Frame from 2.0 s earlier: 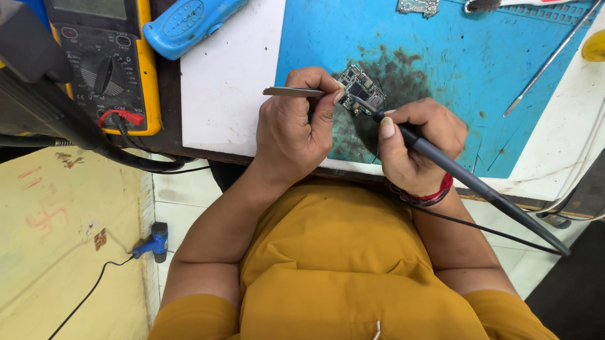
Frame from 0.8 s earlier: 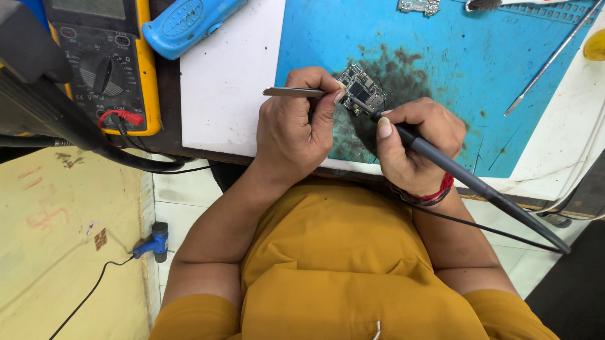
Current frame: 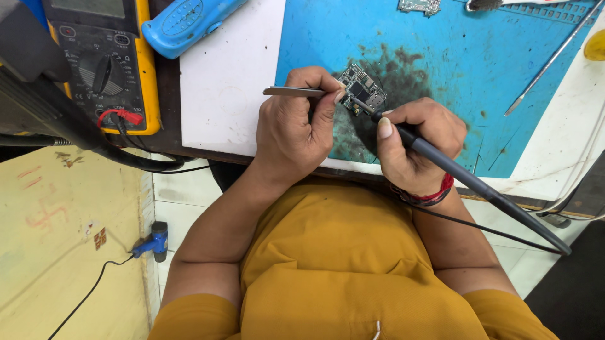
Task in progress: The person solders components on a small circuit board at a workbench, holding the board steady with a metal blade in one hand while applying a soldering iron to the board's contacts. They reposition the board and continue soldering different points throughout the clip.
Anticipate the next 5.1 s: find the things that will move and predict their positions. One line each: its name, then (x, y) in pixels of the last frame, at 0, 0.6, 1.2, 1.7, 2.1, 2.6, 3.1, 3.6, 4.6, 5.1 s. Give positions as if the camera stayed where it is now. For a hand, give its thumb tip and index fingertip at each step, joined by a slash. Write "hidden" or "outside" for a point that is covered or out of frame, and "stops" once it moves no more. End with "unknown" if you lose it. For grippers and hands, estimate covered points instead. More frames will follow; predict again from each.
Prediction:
grey and black soldering iron: (452, 167) (455, 169) (454, 167) (454, 168) (454, 168) (454, 168) (452, 167) (444, 159) (393, 118) (394, 119)
right hand: (386, 117)/(394, 118) (390, 116)/(398, 117) (388, 117)/(396, 120) (389, 118)/(395, 121) (390, 118)/(395, 121) (387, 118)/(395, 121) (388, 118)/(395, 119) (399, 109)/(406, 99) (359, 101)/(388, 69) (360, 101)/(387, 70)

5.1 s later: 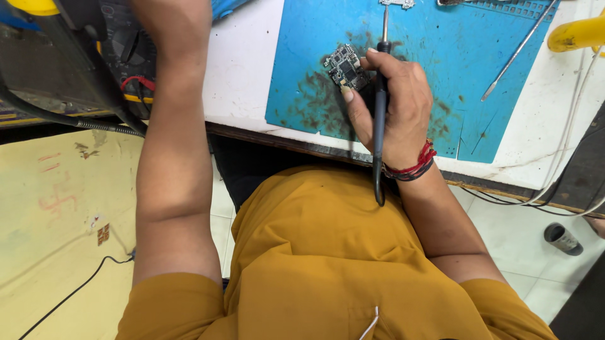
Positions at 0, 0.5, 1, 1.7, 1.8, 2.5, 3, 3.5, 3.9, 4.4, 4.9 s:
grey and black soldering iron: (381, 102) (381, 104) (402, 101) (434, 138) (434, 139) (431, 141) stops
right hand: (351, 88)/(372, 55) (349, 89)/(371, 56) (380, 79)/(407, 53) (382, 96)/(387, 95) (380, 97)/(386, 97) (377, 100)/(384, 101) stops

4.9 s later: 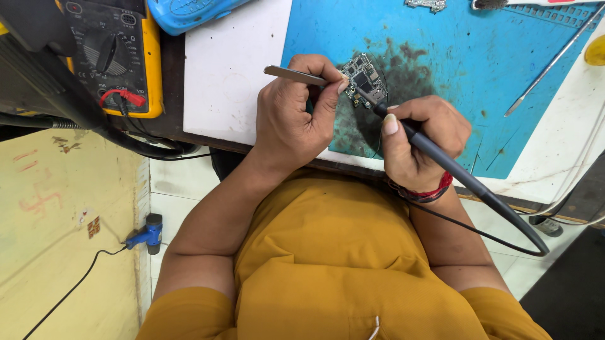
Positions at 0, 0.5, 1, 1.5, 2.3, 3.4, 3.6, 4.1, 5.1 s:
grey and black soldering iron: (447, 162) (445, 165) (444, 165) (444, 165) (442, 165) (443, 166) (444, 166) (446, 167) (396, 121)
right hand: (391, 112)/(399, 116) (391, 113)/(397, 116) (390, 114)/(397, 117) (391, 113)/(396, 117) (390, 113)/(396, 115) (388, 114)/(396, 118) (389, 115)/(396, 118) (394, 115)/(402, 115) (385, 98)/(389, 74)

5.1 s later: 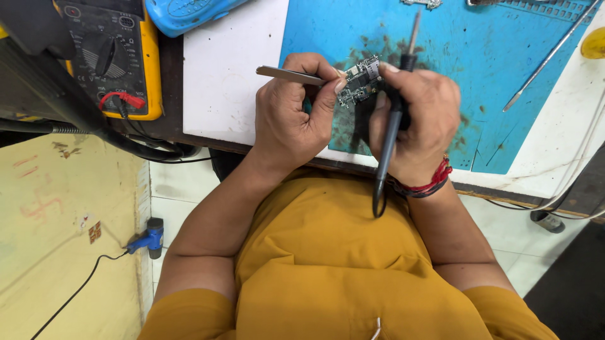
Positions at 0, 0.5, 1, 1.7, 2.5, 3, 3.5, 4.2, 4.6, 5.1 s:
grey and black soldering iron: (394, 118) (423, 140) (453, 165) (448, 162) (449, 163) (448, 163) (449, 163) (453, 160) stops
flat metal tweezers: (293, 76) (303, 78) stops
right hand: (383, 96)/(386, 72) (391, 97)/(412, 75) (397, 114)/(404, 115) (390, 110)/(396, 114) (390, 109)/(397, 115) (389, 111)/(396, 116) (390, 109)/(397, 114) stops

